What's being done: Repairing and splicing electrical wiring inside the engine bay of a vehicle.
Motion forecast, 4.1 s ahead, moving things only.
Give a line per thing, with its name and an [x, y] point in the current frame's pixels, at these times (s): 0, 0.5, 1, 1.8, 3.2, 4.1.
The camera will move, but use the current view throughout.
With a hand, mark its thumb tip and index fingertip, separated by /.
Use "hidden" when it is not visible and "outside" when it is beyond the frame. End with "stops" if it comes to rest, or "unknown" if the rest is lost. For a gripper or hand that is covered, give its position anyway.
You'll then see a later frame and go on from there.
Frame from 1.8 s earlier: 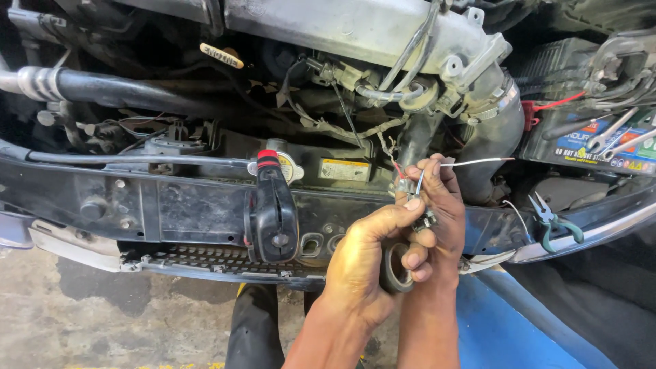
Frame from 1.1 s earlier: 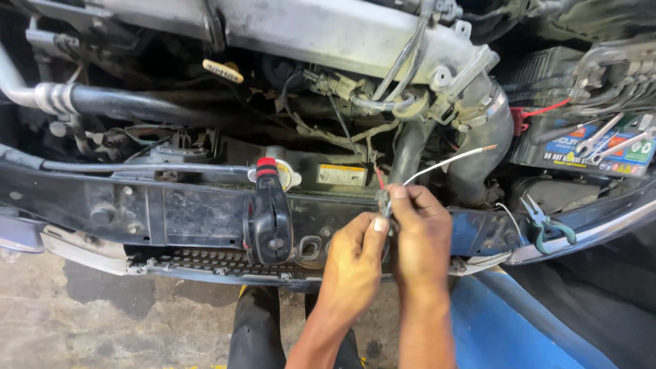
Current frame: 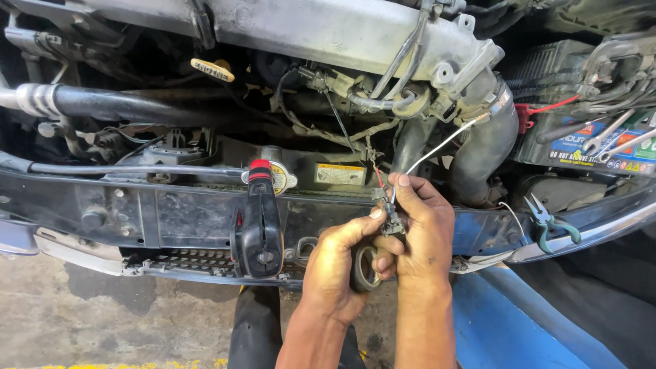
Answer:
electrical connector with white wire: [393, 220] [397, 218] [393, 217] [362, 231] [369, 216] [364, 218]
harness lead with red wire: [378, 175] [380, 174] [378, 173] [368, 184] [371, 183] [372, 152]
left hand: [374, 213]/[389, 228] [379, 208]/[392, 224] [377, 210]/[390, 225] [365, 242]/[362, 230] [365, 220]/[377, 224] [362, 234]/[357, 210]
right hand: [405, 176]/[393, 180] [408, 188]/[403, 175] [404, 190]/[400, 176] [389, 216]/[397, 196] [376, 175]/[378, 172] [377, 208]/[366, 199]

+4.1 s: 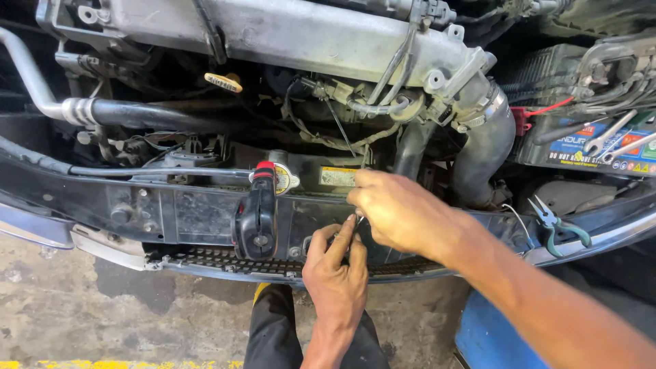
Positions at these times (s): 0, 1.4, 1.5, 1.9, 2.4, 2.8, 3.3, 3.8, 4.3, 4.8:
electrical connector with white wire: [358, 222] [368, 221] [366, 224] [363, 228] [357, 227] [356, 226] [365, 223] [373, 223] stops
harness lead with red wire: [365, 162] [365, 190] [365, 190] [364, 199] [360, 193] [358, 191] [366, 187] [371, 181] [373, 171] [373, 176]
left hand: [356, 237]/[351, 216] [361, 232]/[358, 226] [364, 230]/[360, 224] [361, 233]/[359, 228] [352, 230]/[360, 219] [353, 233]/[357, 212] [364, 223]/[364, 215] [367, 238]/[362, 228] [368, 232]/[363, 223] [379, 231]/[372, 220]
right hand: [369, 213]/[359, 206] [375, 223]/[368, 199] [369, 217]/[365, 208] [422, 177]/[423, 169] [401, 306]/[403, 302] [390, 296]/[394, 293] [405, 254]/[408, 251] [378, 202]/[386, 211] [377, 203]/[382, 210] [385, 196]/[395, 199]

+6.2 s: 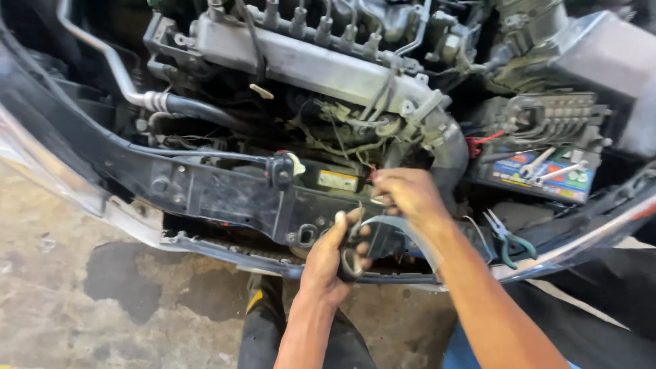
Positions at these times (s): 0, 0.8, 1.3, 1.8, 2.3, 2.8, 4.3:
electrical connector with white wire: [357, 228] [424, 263] [432, 280] [423, 281] [354, 253] [317, 249] outside
roll of black electrical tape: [351, 263] [401, 312] [414, 317] [411, 313] [347, 285] [313, 280] outside
green-handled needle-nose pliers: [506, 238] [506, 238] [506, 238] [491, 239] [476, 274] [357, 302] outside
harness lead with red wire: [370, 168] [332, 166] [332, 166] [332, 166] [332, 166] [332, 166] hidden
left hand: [345, 216]/[363, 214] [408, 243]/[426, 259] [423, 256]/[444, 269] [419, 255]/[424, 269] [342, 231]/[356, 245] [310, 229]/[317, 244] outside
right hand: [378, 175]/[375, 180] [433, 276]/[445, 258] [481, 254]/[500, 247] [483, 263]/[498, 241] [476, 277]/[472, 296] [370, 307]/[363, 343] outside

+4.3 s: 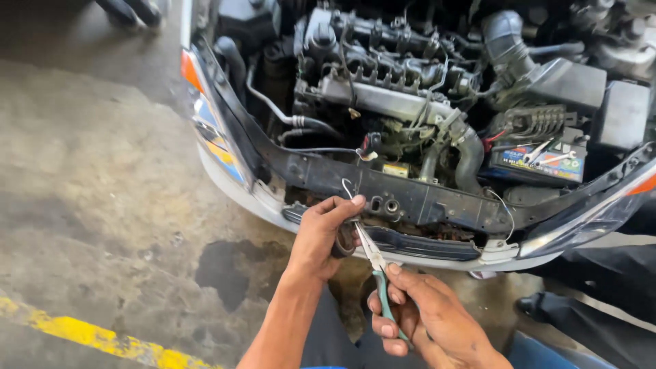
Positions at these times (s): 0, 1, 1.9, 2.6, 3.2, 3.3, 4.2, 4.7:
electrical connector with white wire: [354, 216] [393, 277] outside outside outside outside [160, 327] [193, 311]
roll of black electrical tape: [343, 242] [372, 329] outside outside outside outside hidden hidden
green-handled needle-nose pliers: [378, 269] outside outside outside outside outside [160, 358] [200, 351]
left hand: [358, 196]/[351, 209] [376, 251]/[393, 275] outside outside outside outside [155, 333]/[153, 323] [191, 320]/[189, 307]
right hand: [397, 265]/[402, 296] outside outside outside/[237, 356] outside outside [167, 357]/[193, 344] [207, 344]/[228, 334]

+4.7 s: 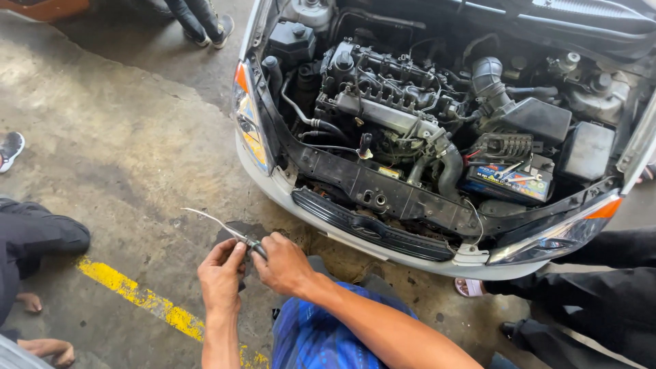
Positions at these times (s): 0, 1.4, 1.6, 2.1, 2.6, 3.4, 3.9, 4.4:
electrical connector with white wire: [242, 242] [311, 226] [300, 221] [258, 241] [247, 248] [358, 282] [388, 277] hidden
roll of black electrical tape: hidden [298, 255] [288, 257] [254, 282] [243, 291] hidden hidden hidden
green-handled needle-nose pliers: [253, 245] [348, 243] [342, 262] [313, 285] [313, 290] [426, 197] [417, 247] [462, 231]
left hand: [241, 246]/[239, 240] [303, 219]/[315, 213] [284, 216]/[298, 210] [240, 235]/[259, 227] [231, 245]/[246, 228] [353, 275]/[366, 270] [364, 280]/[367, 251] [408, 246]/[401, 242]
right hand: [253, 255]/[266, 254] [339, 252]/[339, 261] [335, 273]/[331, 280] [305, 300]/[301, 318] [301, 303]/[302, 325] [409, 209]/[406, 199] [413, 257]/[412, 253] [449, 232]/[450, 232]

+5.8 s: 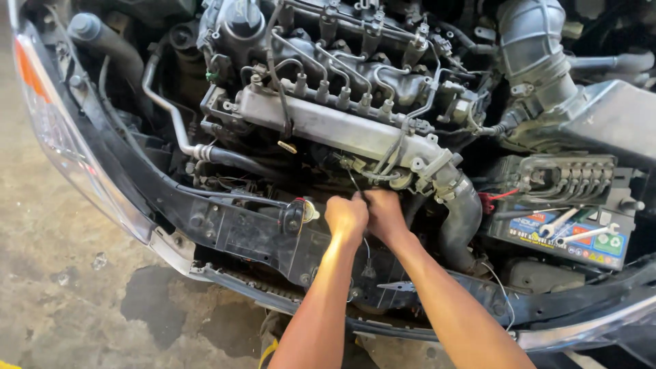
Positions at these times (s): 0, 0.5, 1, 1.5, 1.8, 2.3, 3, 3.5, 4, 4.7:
electrical connector with white wire: [358, 196] [343, 225] [347, 238] [347, 234] [355, 234] [348, 236] [296, 278] [272, 272] [248, 287] [337, 219]
harness lead with red wire: hidden [353, 209] [349, 218] [351, 214] [355, 212] [354, 212] [337, 202] [335, 206] [348, 236] [342, 212]
left hand: [357, 190]/[350, 200] [347, 219]/[352, 234] [354, 237]/[351, 238] [354, 236]/[354, 233] [356, 237]/[355, 233] [356, 236]/[357, 232] [305, 275]/[306, 271] [280, 266]/[278, 266] [257, 281]/[254, 280] [344, 218]/[338, 219]
right hand: [358, 203]/[362, 203] [356, 230]/[358, 221] [360, 233]/[357, 228] [356, 232]/[362, 229] [370, 223]/[373, 218] [359, 231]/[366, 228] [351, 205]/[337, 193] [337, 209]/[335, 211] [350, 223]/[350, 219] [349, 227]/[344, 204]

